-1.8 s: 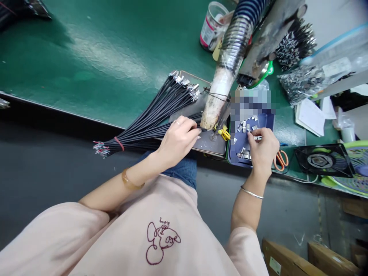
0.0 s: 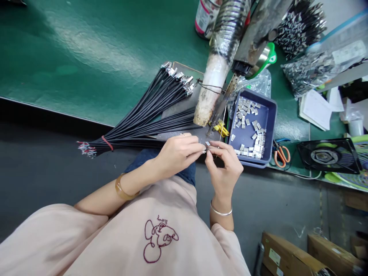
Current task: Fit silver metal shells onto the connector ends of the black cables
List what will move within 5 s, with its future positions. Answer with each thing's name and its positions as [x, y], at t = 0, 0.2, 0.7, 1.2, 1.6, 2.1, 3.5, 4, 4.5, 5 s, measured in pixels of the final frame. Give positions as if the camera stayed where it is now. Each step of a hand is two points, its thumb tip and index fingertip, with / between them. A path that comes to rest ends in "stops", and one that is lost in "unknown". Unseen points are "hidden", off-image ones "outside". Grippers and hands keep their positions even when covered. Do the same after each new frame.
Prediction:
silver metal shell: [208, 144] [207, 149] [209, 146] [208, 140] [209, 136] [209, 137] [210, 151] [210, 146] [208, 143] [207, 139]
thin solder wire: hidden [218, 136] [224, 134] [224, 125] [227, 120] [225, 121] [218, 133] [220, 130] [222, 126] [225, 121]
left hand: [203, 150]/[202, 155] [203, 152]/[200, 160] [203, 147]/[202, 151] [203, 143]/[204, 146] [205, 138]/[205, 141] [203, 140]/[206, 142] [204, 152]/[203, 155] [201, 151]/[202, 158] [203, 146]/[202, 150] [204, 140]/[202, 146]
right hand: [209, 152]/[207, 151] [210, 155]/[208, 155] [213, 155]/[213, 156] [208, 152]/[208, 152] [208, 145]/[207, 146] [208, 143]/[208, 142] [213, 148]/[214, 148] [205, 152]/[205, 152] [233, 154]/[239, 149] [208, 145]/[209, 146]

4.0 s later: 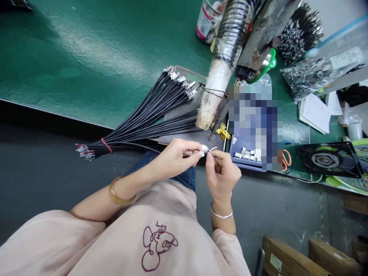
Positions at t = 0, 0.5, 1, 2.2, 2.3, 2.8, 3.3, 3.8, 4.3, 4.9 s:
silver metal shell: [212, 150] [210, 146] [209, 142] [208, 172] hidden hidden hidden hidden hidden hidden
silver metal shell: hidden hidden hidden hidden hidden hidden [245, 151] [210, 146] [208, 146] [214, 147]
thin solder wire: [222, 133] [225, 129] [227, 125] hidden hidden hidden [250, 136] [223, 133] [222, 133] hidden
left hand: [204, 155]/[205, 162] [206, 149]/[204, 153] [207, 144]/[204, 149] [200, 171]/[202, 174] [199, 170]/[202, 171] [196, 136]/[195, 138] [202, 160]/[203, 163] [208, 152]/[206, 154] [205, 151]/[206, 156] [205, 153]/[200, 161]
right hand: [207, 156]/[207, 155] [236, 158]/[242, 153] [211, 149]/[212, 149] [269, 169]/[273, 163] [264, 156]/[267, 154] [255, 138]/[254, 139] [249, 147]/[253, 153] [213, 152]/[212, 151] [212, 152]/[211, 152] [219, 156]/[217, 152]

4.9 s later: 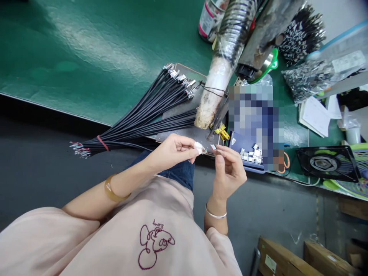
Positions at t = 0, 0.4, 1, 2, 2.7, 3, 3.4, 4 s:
left hand: [203, 153]/[197, 161] [203, 155]/[202, 156] [204, 148]/[205, 151] [203, 144]/[206, 147] [200, 146]/[202, 150] [203, 145]/[205, 149] [205, 151]/[203, 156] [202, 155]/[204, 159]
right hand: [217, 157]/[215, 153] [216, 159]/[212, 158] [207, 158]/[208, 160] [209, 152]/[210, 155] [209, 154]/[210, 155] [209, 151]/[209, 153] [208, 155]/[209, 154] [216, 153]/[217, 153]

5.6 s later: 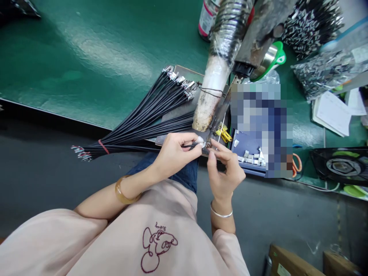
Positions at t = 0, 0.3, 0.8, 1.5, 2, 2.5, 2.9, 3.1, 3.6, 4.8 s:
silver metal shell: [208, 146] [207, 173] hidden hidden hidden hidden hidden hidden hidden hidden
silver metal shell: hidden hidden hidden [241, 150] [206, 149] [207, 152] [205, 152] [209, 147] [205, 146] [207, 148]
thin solder wire: [221, 130] [262, 174] hidden hidden hidden hidden hidden hidden hidden [223, 133]
left hand: [201, 146]/[202, 150] [199, 170]/[202, 174] [189, 132]/[193, 130] [197, 158]/[202, 157] [200, 158]/[202, 159] [202, 157]/[201, 162] [202, 154]/[199, 158] [203, 151]/[198, 158] [201, 147]/[201, 153] [201, 149]/[201, 155]
right hand: [212, 155]/[213, 154] [262, 185]/[274, 179] [249, 128]/[250, 132] [241, 152]/[243, 156] [207, 156]/[205, 154] [208, 159]/[206, 158] [211, 163]/[211, 161] [211, 159]/[212, 159] [207, 158]/[208, 160] [207, 155]/[208, 157]

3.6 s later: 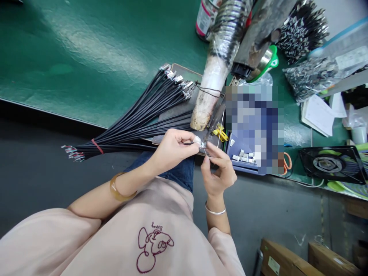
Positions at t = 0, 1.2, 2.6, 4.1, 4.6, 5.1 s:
silver metal shell: [203, 145] [205, 147] [209, 159] [206, 150] [204, 146] [205, 143]
thin solder wire: hidden [221, 132] [217, 139] hidden [222, 129] [224, 127]
left hand: [199, 146]/[199, 152] [199, 148]/[199, 154] [202, 158]/[199, 161] [198, 154]/[201, 158] [200, 148]/[199, 154] [201, 144]/[198, 152]
right hand: [204, 157]/[206, 159] [205, 154]/[206, 156] [210, 159]/[212, 161] [221, 160]/[220, 159] [206, 153]/[207, 153] [206, 154]/[207, 156]

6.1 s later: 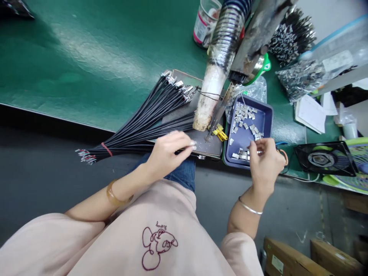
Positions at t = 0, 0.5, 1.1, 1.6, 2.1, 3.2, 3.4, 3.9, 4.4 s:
silver metal shell: hidden hidden [214, 148] [208, 153] [211, 149] [208, 141] stops
thin solder wire: hidden hidden [218, 134] [224, 139] hidden [224, 126] [224, 127] [225, 127] hidden
left hand: [193, 147]/[196, 147] [194, 146]/[199, 146] [202, 150]/[199, 155] [204, 151]/[204, 152] [203, 154]/[201, 157] [204, 143]/[203, 148] stops
right hand: [252, 142]/[254, 144] [249, 131]/[247, 134] [214, 154]/[216, 154] [212, 158]/[212, 157] [214, 157]/[215, 156] [208, 150]/[208, 149] [208, 150]/[208, 152] [208, 150]/[208, 151] [208, 148]/[208, 148]

